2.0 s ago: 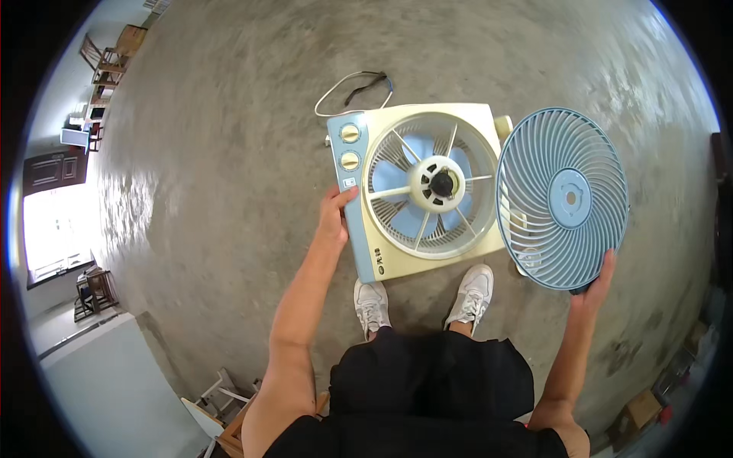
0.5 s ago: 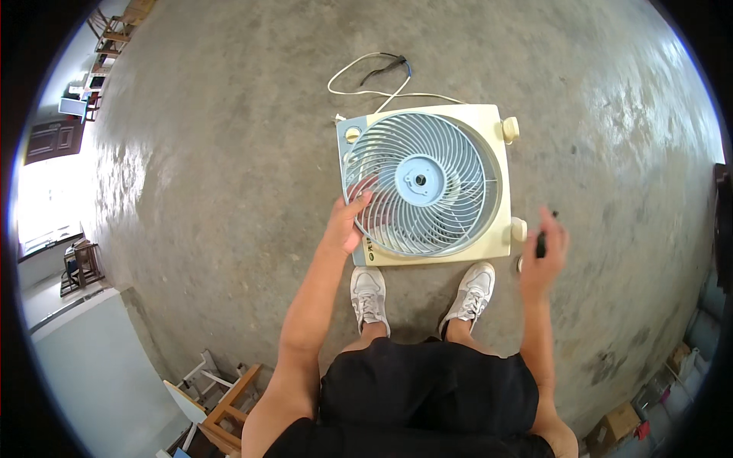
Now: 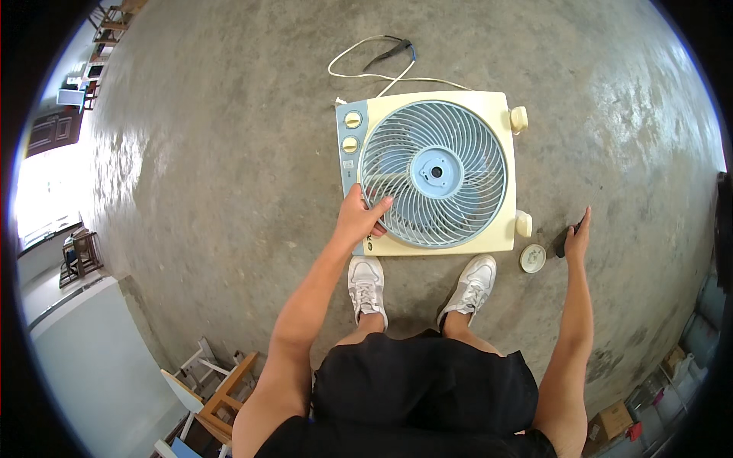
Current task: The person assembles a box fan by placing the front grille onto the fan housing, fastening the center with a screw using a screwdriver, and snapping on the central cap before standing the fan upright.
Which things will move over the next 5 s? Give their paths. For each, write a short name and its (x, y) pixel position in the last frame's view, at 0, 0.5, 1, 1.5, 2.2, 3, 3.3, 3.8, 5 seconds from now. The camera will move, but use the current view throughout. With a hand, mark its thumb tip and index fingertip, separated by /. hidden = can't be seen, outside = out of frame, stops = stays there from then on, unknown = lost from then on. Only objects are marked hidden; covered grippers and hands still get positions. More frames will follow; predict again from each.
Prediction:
round blue fan grille: (435, 173) (436, 171) (439, 171) (432, 190) (432, 170) stops
green-handled screwdriver: (567, 240) (575, 228) stops
left hand: (390, 197)/(376, 190) (379, 201)/(373, 203) (392, 220)/(390, 221) (366, 212)/(367, 190) (373, 167)/(361, 145) (439, 237)/(429, 197) (442, 235)/(430, 180) (432, 229)/(429, 165) (441, 229)/(423, 170)
right hand: (572, 226)/(588, 204) (514, 208)/(520, 182) (448, 208)/(463, 162) (494, 186)/(511, 160) (487, 213)/(498, 183) (468, 188)/(483, 151) (455, 213)/(465, 153) (443, 218)/(467, 166) (453, 216)/(478, 171)

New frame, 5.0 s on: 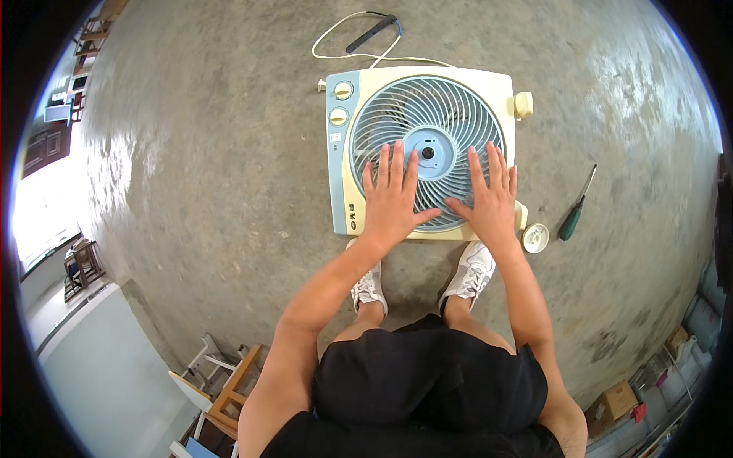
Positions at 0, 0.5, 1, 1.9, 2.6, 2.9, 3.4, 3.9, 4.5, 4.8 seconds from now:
cream and blue box fan housing: (421, 152) (421, 152) (421, 152) (421, 152) (421, 152) (421, 152) (420, 162) (388, 155) (364, 150) (368, 154)
round blue fan grille: (427, 153) (425, 154) (425, 154) (425, 154) (425, 154) (425, 154) (426, 160) (425, 159) (409, 159) (403, 153)
left hand: (437, 213)/(414, 151) (434, 216)/(415, 161) (453, 269)/(462, 253) (449, 253)/(456, 242) (378, 204)/(369, 189) (312, 168)/(320, 170) (328, 185)/(333, 180) (274, 231)/(271, 181) (300, 240)/(265, 173) (276, 207)/(269, 159)
right hand: (449, 198)/(473, 150) (496, 236)/(519, 210) (528, 240)/(538, 235) (532, 228)/(532, 223) (527, 225)/(519, 217) (533, 202)/(527, 196) (532, 205)/(527, 196) (504, 208)/(499, 201) (468, 195)/(466, 191) (473, 182)/(473, 175)

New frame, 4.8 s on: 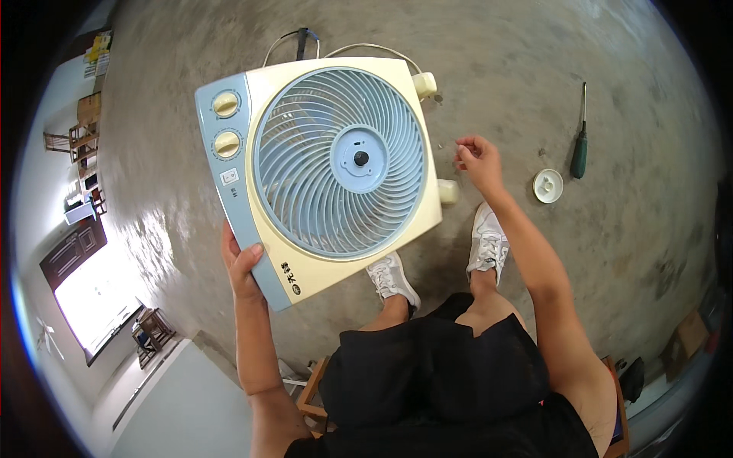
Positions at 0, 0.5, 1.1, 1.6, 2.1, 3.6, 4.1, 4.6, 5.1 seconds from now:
cream and blue box fan housing: (325, 172) (324, 191) (380, 167) (390, 169) (375, 169) stops
round blue fan grille: (353, 159) (342, 182) (384, 158) (385, 170) (371, 170) stops
left hand: (256, 249)/(246, 210) (261, 266)/(258, 230) (313, 237)/(316, 208) (332, 217)/(318, 206) (414, 189)/(393, 138) (410, 211)/(367, 174) stops
right hand: (458, 149)/(456, 142) (443, 147)/(446, 142) (505, 137)/(505, 138) (514, 146)/(515, 147) (467, 165)/(466, 162) (392, 179)/(394, 176) (393, 179)/(395, 176) (395, 179)/(395, 176) (402, 179)/(398, 173)

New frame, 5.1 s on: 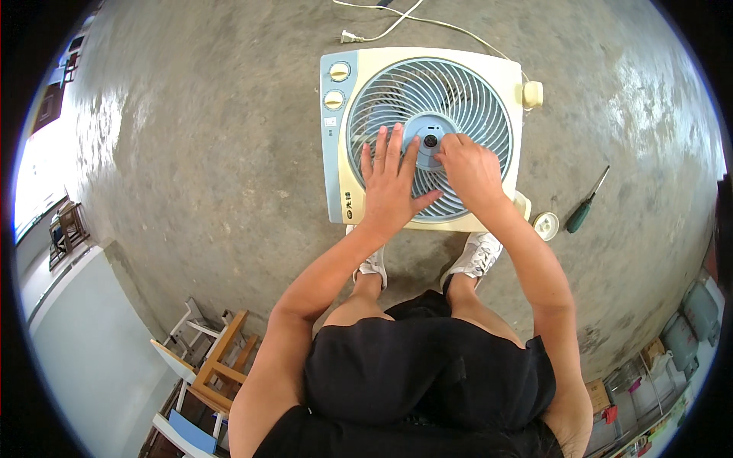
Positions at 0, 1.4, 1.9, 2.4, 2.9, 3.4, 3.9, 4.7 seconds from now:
green-handled screwdriver: (586, 203) (586, 203) (586, 203) (595, 203) (485, 235) (472, 234) (473, 243) (504, 236)
small metal screw: hidden hidden hidden hidden (439, 169) (423, 167) (423, 181) (425, 174)
left hand: (435, 192)/(416, 139) (429, 184)/(410, 145) (418, 167)/(409, 159) (416, 163)/(409, 160) (427, 165)/(423, 164) (416, 159)/(421, 163) (419, 178)/(423, 178) (436, 129)/(438, 134)
right hand: (445, 160)/(447, 154) (535, 221)/(534, 212) (554, 220)/(557, 215) (582, 211)/(588, 216) (485, 269)/(494, 251) (478, 266)/(488, 248) (481, 272)/(490, 254) (503, 255)/(510, 234)

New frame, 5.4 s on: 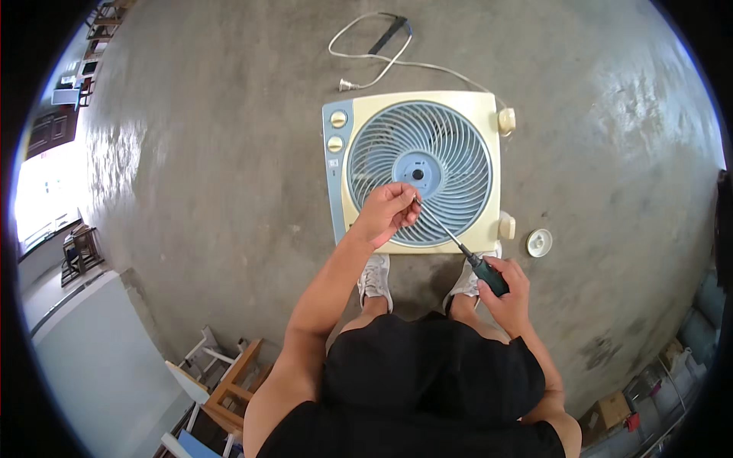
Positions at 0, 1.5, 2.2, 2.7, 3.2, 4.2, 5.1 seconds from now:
green-handled screwdriver: (466, 253) (471, 253) (497, 246) (483, 236) (477, 235) (462, 229) (436, 188)
small metal screw: (418, 200) (415, 202) (433, 201) (430, 191) (426, 193) (421, 191) (408, 190)
left hand: (411, 190)/(416, 199) (414, 198)/(411, 203) (428, 212)/(433, 199) (423, 221)/(421, 194) (427, 223)/(423, 191) (426, 219)/(425, 189) (428, 199)/(426, 187)
right hand: (482, 283)/(490, 261) (493, 285)/(499, 260) (534, 280)/(541, 262) (513, 270)/(523, 254) (506, 268)/(516, 252) (492, 264)/(489, 253) (439, 191)/(448, 153)

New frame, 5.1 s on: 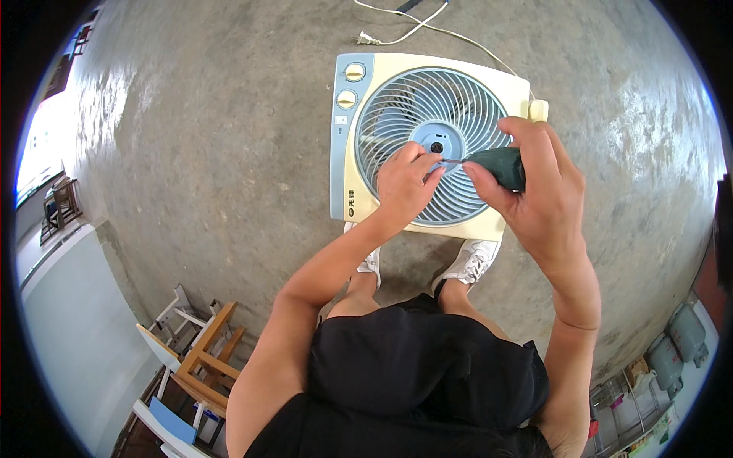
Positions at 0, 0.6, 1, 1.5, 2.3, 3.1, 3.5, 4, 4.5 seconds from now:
green-handled screwdriver: (482, 165) (481, 161) (475, 178) (478, 182) (491, 175) (484, 174) (479, 167) (479, 154) (465, 165)
right hand: (476, 168)/(499, 127) (472, 174)/(492, 120) (489, 200)/(482, 152) (490, 192)/(496, 153) (481, 195)/(505, 152) (466, 183)/(497, 143) (458, 184)/(479, 138) (453, 161)/(466, 119) (454, 189)/(462, 141)

